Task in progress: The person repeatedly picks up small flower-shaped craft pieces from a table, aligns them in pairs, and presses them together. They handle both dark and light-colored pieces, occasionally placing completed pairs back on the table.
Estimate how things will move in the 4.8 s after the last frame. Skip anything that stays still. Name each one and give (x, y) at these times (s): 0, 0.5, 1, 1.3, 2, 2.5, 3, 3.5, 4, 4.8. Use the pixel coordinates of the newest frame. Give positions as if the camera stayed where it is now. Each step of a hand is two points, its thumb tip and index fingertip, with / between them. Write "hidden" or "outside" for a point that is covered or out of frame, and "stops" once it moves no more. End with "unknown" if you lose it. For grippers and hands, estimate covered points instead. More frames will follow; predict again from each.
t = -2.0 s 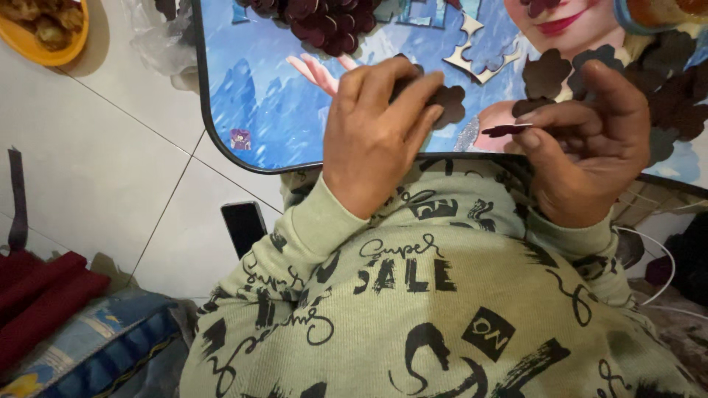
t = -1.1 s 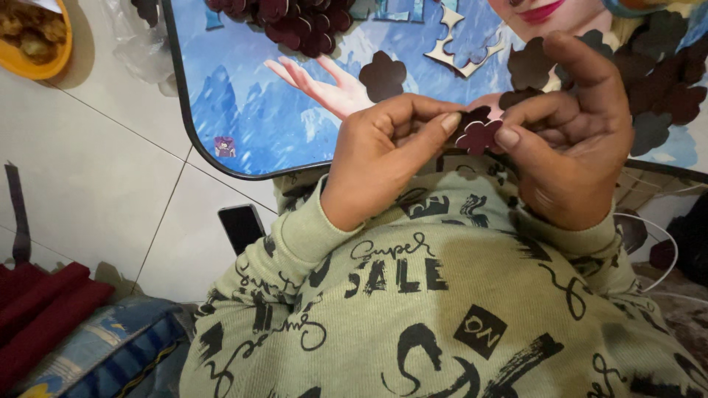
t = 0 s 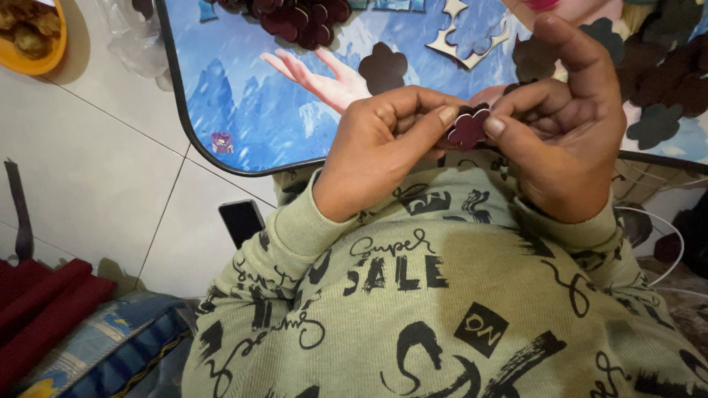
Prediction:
maroon flower cutout with white back: (469, 128) (468, 127) (467, 123) (464, 121) (466, 120) (468, 121) (468, 121) (469, 121) (472, 112) (482, 113)
left hand: (448, 114)/(467, 110) (450, 113)/(463, 108) (454, 125)/(455, 108) (448, 118)/(453, 104) (449, 116)/(454, 102) (451, 116)/(456, 101) (455, 118)/(455, 102) (455, 116)/(459, 101) (462, 145)/(461, 91) (455, 123)/(457, 85)
right hand: (497, 119)/(547, 34) (493, 113)/(548, 23) (491, 115)/(545, 23) (487, 119)/(538, 30) (489, 126)/(544, 21) (487, 123)/(541, 25) (518, 109)/(548, 27) (486, 118)/(537, 30) (496, 112)/(554, 24) (488, 115)/(544, 23)

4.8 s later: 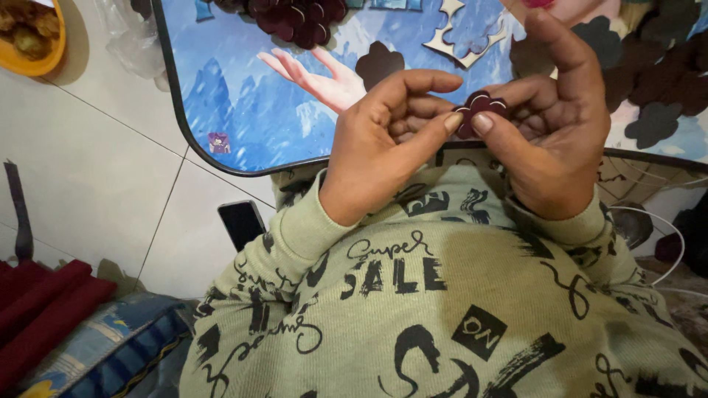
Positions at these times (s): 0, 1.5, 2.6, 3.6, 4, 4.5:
maroon flower cutout with white back: (479, 113) (471, 106) (463, 108) (464, 107) (464, 111) (464, 114)
left hand: (452, 123)/(454, 84) (443, 109)/(441, 62) (450, 112)/(446, 60) (452, 115)/(450, 66) stops
right hand: (485, 116)/(542, 22) (518, 88)/(563, 2) (495, 98)/(544, 9) (496, 98)/(551, 11) (488, 99)/(547, 9) (487, 104)/(550, 17)

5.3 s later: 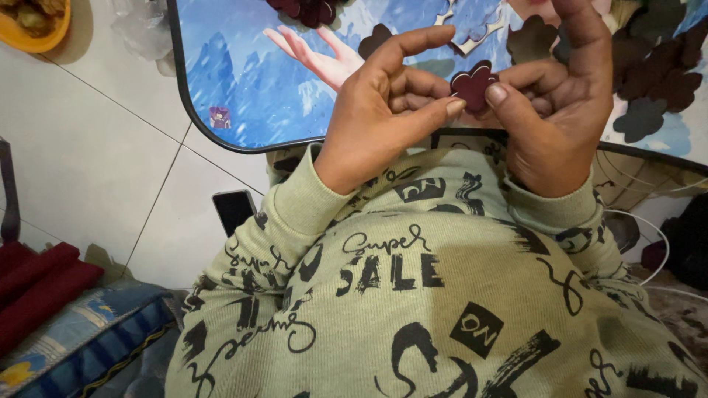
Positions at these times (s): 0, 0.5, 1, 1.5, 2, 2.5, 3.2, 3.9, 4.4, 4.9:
maroon flower cutout with white back: (473, 87) (469, 95) outside hidden hidden hidden hidden hidden hidden hidden
dark brown flower cutout: (531, 40) (531, 40) (531, 40) (531, 40) (531, 40) (531, 40) (541, 46) (551, 52) (526, 38) outside
left hand: (452, 107)/(448, 30) (443, 114)/(445, 44) (272, 2)/outside outside (348, 99)/(340, 62) (438, 123)/(456, 95) (527, 84)/(563, 55) (513, 41)/(529, 46) (500, 75)/(524, 36) (441, 20)/outside
right hand: (497, 85)/outside (496, 93)/(562, 3) (484, 113)/(536, 38) (447, 68)/outside (471, 125)/(453, 79) (642, 119)/outside (634, 121)/outside (645, 105)/outside (627, 107)/outside (631, 117)/outside

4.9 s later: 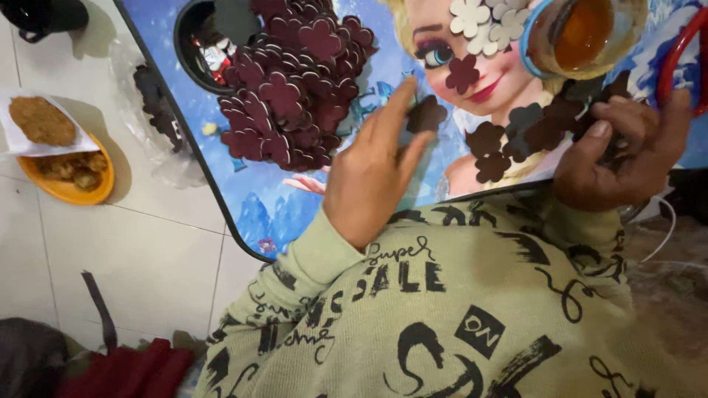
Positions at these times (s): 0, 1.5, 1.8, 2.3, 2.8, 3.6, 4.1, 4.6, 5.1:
maroon flower cutout with white back: (462, 73) (472, 63) (473, 65) (484, 63) (512, 102) (504, 117) (494, 116) stops
dark brown flower cutout: (426, 115) hidden hidden hidden hidden hidden hidden (438, 95) (465, 97)
left hand: (430, 136)/(409, 81) (473, 84)/(471, 49) (482, 87)/(480, 59) (486, 77)/(482, 59) (493, 96)/(489, 96) (489, 103)/(488, 105) (469, 99)/(475, 102) (433, 123)/(414, 121) (452, 106)/(441, 93)
right hand: (607, 129)/(682, 102) (571, 103)/(612, 48) (562, 115)/(599, 65) (614, 148)/(630, 101) (564, 116)/(537, 94) (551, 114)/(525, 97) (537, 118)/(559, 101) (531, 116)/(536, 96) (525, 106)/(556, 57)

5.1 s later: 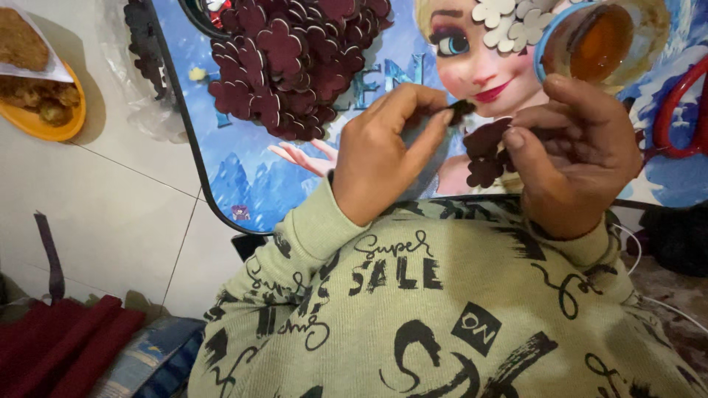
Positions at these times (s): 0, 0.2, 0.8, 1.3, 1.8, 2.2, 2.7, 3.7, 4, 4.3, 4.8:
maroon flower cutout with white back: (488, 138) (477, 152) (477, 145) (472, 144) (469, 142) (465, 137) (468, 135) (470, 133) (469, 133) (472, 133) (481, 126)
dark brown flower cutout: (459, 111) (474, 122) (464, 135) (466, 131) hidden hidden hidden hidden hidden hidden hidden
left hand: (445, 117)/(436, 102) (458, 135)/(465, 120) (441, 134)/(461, 124) (448, 134)/(470, 128) (456, 152)/(462, 119) (452, 147)/(455, 109) (458, 142)/(459, 101) (458, 142)/(457, 95) (460, 140)/(460, 95) (460, 141)/(463, 96) (459, 141)/(447, 69)
right hand: (516, 132)/(556, 88) (505, 145)/(534, 90) (500, 137)/(521, 85) (495, 137)/(517, 81) (489, 137)/(515, 80) (503, 141)/(529, 80) (490, 137)/(519, 85) (508, 129)/(527, 78) (494, 133)/(522, 77) (498, 134)/(526, 73) (504, 126)/(537, 66)

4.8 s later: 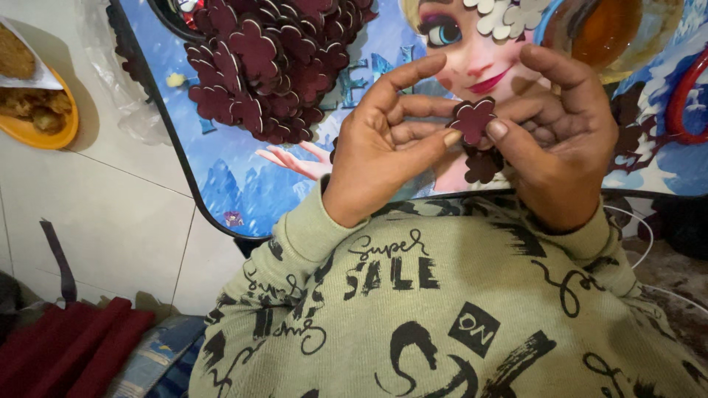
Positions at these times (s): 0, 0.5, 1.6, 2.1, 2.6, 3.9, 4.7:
maroon flower cutout with white back: (473, 121) (463, 129) (234, 61) hidden hidden hidden hidden
dark brown flower cutout: hidden hidden (542, 133) (539, 137) (558, 132) (524, 151) (505, 144)
left hand: (450, 138)/(436, 61) (459, 132)/(451, 68) (246, 75)/(181, 24) (330, 62)/(308, 34) (517, 153)/(527, 109) (503, 148)/(512, 105) (475, 145)/(462, 92)
right hand: (499, 119)/(532, 54) (493, 131)/(531, 54) (578, 148)/(650, 109) (519, 155)/(569, 112) (579, 151)/(661, 94) (546, 151)/(628, 95) (610, 159)/(695, 141)

